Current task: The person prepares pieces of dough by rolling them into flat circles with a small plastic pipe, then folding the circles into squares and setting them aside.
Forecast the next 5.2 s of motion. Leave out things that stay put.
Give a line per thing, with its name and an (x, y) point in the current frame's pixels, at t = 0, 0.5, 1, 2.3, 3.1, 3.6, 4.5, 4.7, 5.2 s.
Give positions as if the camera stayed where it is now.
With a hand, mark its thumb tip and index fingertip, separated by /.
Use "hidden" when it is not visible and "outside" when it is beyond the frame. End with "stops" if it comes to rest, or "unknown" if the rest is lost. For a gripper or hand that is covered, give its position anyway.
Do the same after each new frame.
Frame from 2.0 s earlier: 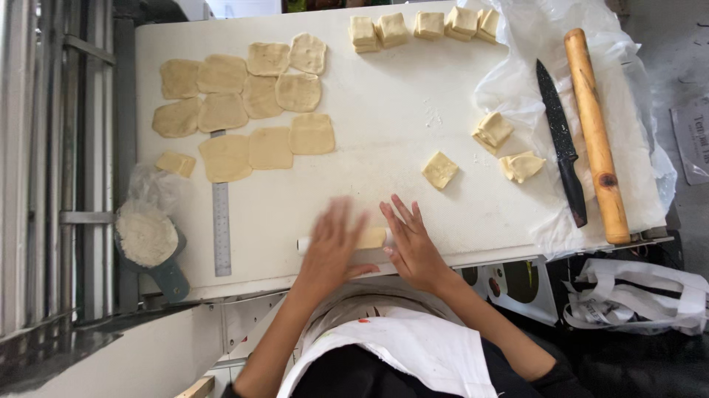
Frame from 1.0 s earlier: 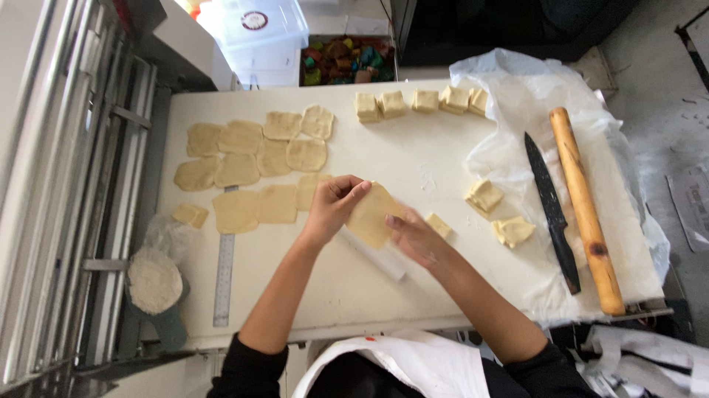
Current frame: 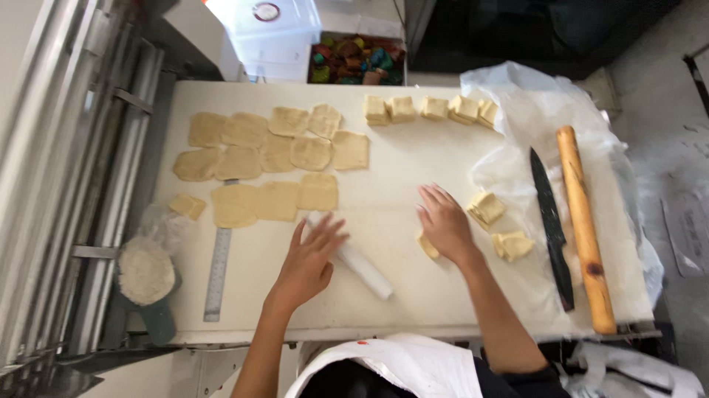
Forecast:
white plastic pipe: (348, 255) (324, 293) (354, 299) (378, 211) (390, 286) (384, 284) (371, 294) (369, 266) (369, 249)
flat dough piece: (429, 244) (424, 243) (393, 256) (384, 213) (393, 283) (403, 274) (377, 263) (375, 253) (373, 263)
left hand: (321, 262)/(343, 238) (320, 293)/(320, 272) (350, 300)/(355, 277) (357, 171)/(343, 147) (395, 303)/(362, 240) (398, 281)/(396, 274) (350, 261)/(349, 244) (351, 240)/(361, 213) (353, 208)/(344, 179)
right hand: (418, 208)/(421, 187) (425, 243)/(427, 218) (395, 239)/(395, 228) (395, 166)/(396, 141) (413, 273)/(414, 240) (415, 270)/(414, 244) (395, 307)/(406, 278) (385, 280)/(401, 255) (392, 219)/(393, 190)

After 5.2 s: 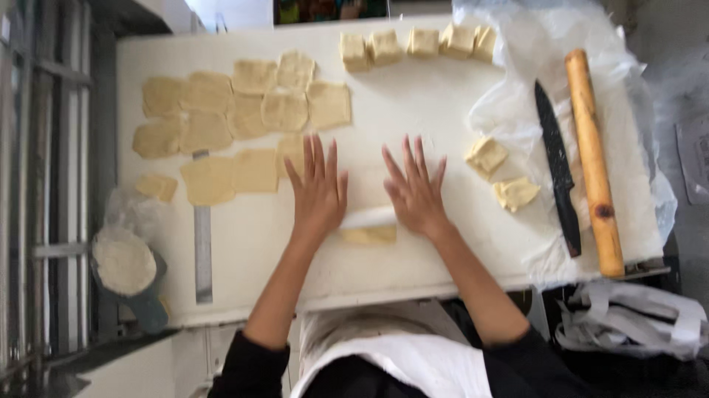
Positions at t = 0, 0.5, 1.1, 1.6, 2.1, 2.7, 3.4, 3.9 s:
white plastic pipe: (363, 219) (361, 220) (361, 243) (369, 259) (355, 207) (355, 207) (355, 207) (362, 211)
flat dough piece: (369, 232) (365, 219) (376, 242) (380, 180) (383, 196) (349, 135) (339, 140) (339, 140)
stack of dough squares: (354, 52) (354, 52) (354, 52) (354, 52) (354, 52) (354, 52) (354, 52) (390, 110)
left hand: (344, 175)/(331, 143) (342, 183)/(331, 149) (377, 275)/(358, 219) (376, 196)/(369, 196) (380, 182)/(376, 197) (336, 126)/(328, 127) (339, 183)/(337, 168) (348, 193)/(349, 176)
right hand: (387, 185)/(387, 152) (377, 200)/(378, 162) (401, 251)/(400, 208) (416, 269)/(416, 247) (413, 179)/(397, 191) (371, 127)/(375, 127) (364, 55)/(365, 26) (383, 126)/(397, 81)

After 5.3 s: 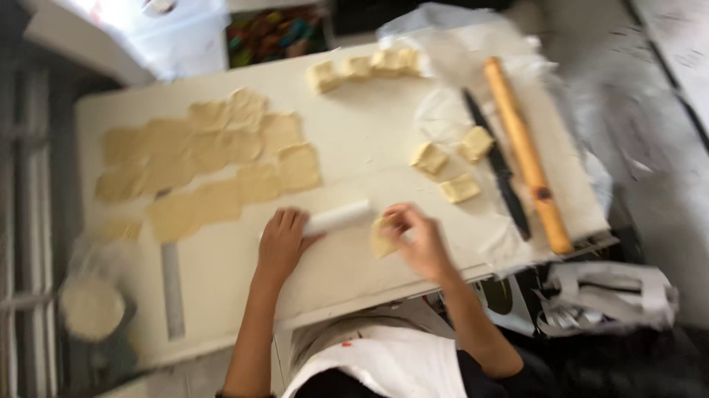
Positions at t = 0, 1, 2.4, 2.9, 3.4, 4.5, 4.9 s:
white plastic pipe: (318, 223) (311, 250) (325, 288) (296, 251) (292, 255) (288, 258) (282, 252)
flat dough piece: (384, 235) (312, 242) (310, 255) (303, 255) (296, 240) (293, 259) (292, 245)
left hand: (321, 235)/(305, 216) (307, 249)/(275, 226) (301, 249)/(290, 233) (278, 238)/(269, 204) (284, 243)/(257, 219) (277, 260)/(246, 237) (273, 241)/(247, 216)
right hand: (384, 230)/(387, 215) (324, 236)/(314, 205) (357, 292)/(359, 267) (318, 245)/(308, 223) (310, 233)/(296, 206) (313, 249)/(303, 213) (311, 226)/(302, 194)

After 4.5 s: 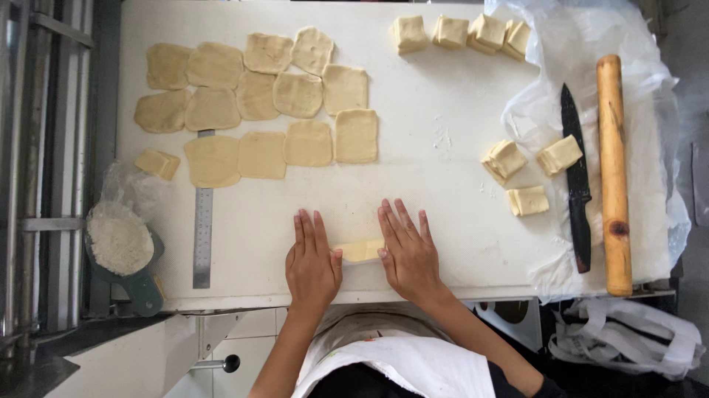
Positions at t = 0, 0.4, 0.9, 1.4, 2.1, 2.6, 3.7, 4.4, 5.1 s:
white plastic pipe: (360, 252) (354, 242) (358, 270) (370, 276) (378, 223) (378, 223) (372, 209) (345, 247) (342, 262)
flat dough piece: (360, 250) (361, 234) (360, 263) (367, 250) (402, 204) (404, 225) (363, 275) (345, 256) (349, 260)
left hand: (339, 242)/(313, 210) (338, 221)/(317, 187) (357, 277)/(335, 228) (370, 234)/(365, 231) (375, 191)/(384, 191) (368, 205)/(371, 210) (345, 240)/(326, 216) (321, 199)/(308, 177) (328, 248)/(311, 213)
right hand: (381, 243)/(381, 204) (383, 217)/(382, 180) (388, 264)/(387, 225) (407, 279)/(410, 259) (421, 208)/(402, 210) (436, 209)/(423, 215) (396, 230)/(398, 204) (358, 217)/(351, 184) (388, 246)/(376, 215)

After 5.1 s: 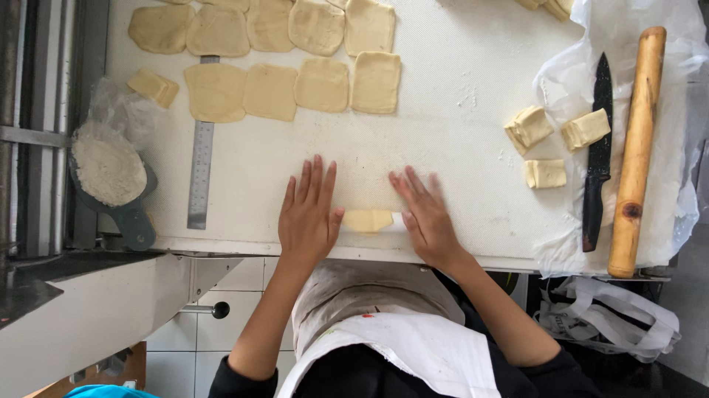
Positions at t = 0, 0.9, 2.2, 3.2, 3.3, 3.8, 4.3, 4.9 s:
white plastic pipe: (357, 221) (357, 235) (354, 151) stops
flat dough piece: (367, 220) (386, 235) (430, 187) (405, 202) (405, 198) (432, 63) outside outside
left hand: (343, 204)/(330, 164) (381, 249)/(386, 227) (409, 154)/(407, 172) (393, 165)/(379, 188) (385, 162)/(374, 186) (319, 146)/(340, 125) (316, 162)/(319, 146) (396, 195)/(394, 188)
right hand: (407, 212)/(400, 176) (409, 223)/(405, 198) (448, 172)/(431, 182) (411, 177)/(410, 187) (421, 173)/(417, 184) (416, 58)/(438, 74) (394, 46)/(413, 16) (574, 220)/(600, 223)

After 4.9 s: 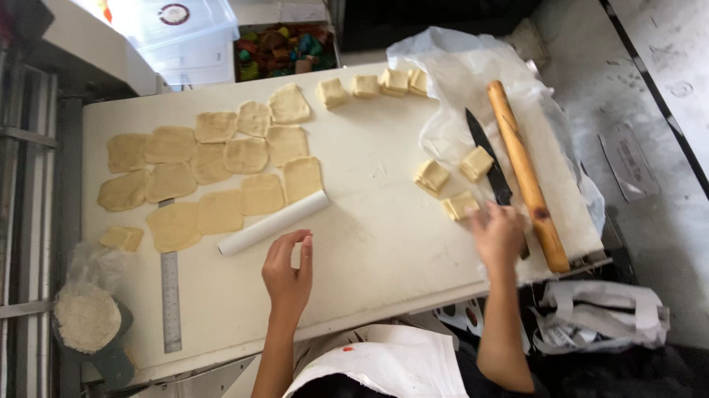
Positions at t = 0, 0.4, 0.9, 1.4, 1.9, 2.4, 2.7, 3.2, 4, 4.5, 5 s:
white plastic pipe: (274, 223) (274, 223) (274, 223) (274, 223) (274, 223) (274, 223) (276, 221) (319, 274) (311, 255) (321, 279) (314, 255)
small stack of dough squares: (460, 206) (456, 212) (335, 274) (354, 252) (383, 243) (407, 223) (419, 213) stops
small dough square: hidden hidden hidden hidden (360, 247) (324, 266) (324, 266) (322, 256) (311, 241) (320, 253) (318, 257)
left hand: (307, 238)/(305, 234) (336, 263)/(335, 260) (355, 290)/(336, 271) (367, 274)/(347, 252) (351, 247)/(351, 247) (338, 287)/(326, 273) (281, 268)/(272, 258) (309, 270)/(305, 244) (306, 254)/(278, 223) (307, 296)/(303, 268) (308, 260)/(294, 226)
right hand: (470, 211)/(489, 205) (457, 218)/(473, 208) (357, 292)/(341, 265) (363, 271)/(360, 245) (397, 240)/(388, 239) (382, 220)/(385, 200) (310, 218)/(304, 195) (353, 279)/(352, 251) (331, 252)/(332, 214) (350, 289)/(345, 252) (333, 244)/(335, 209)

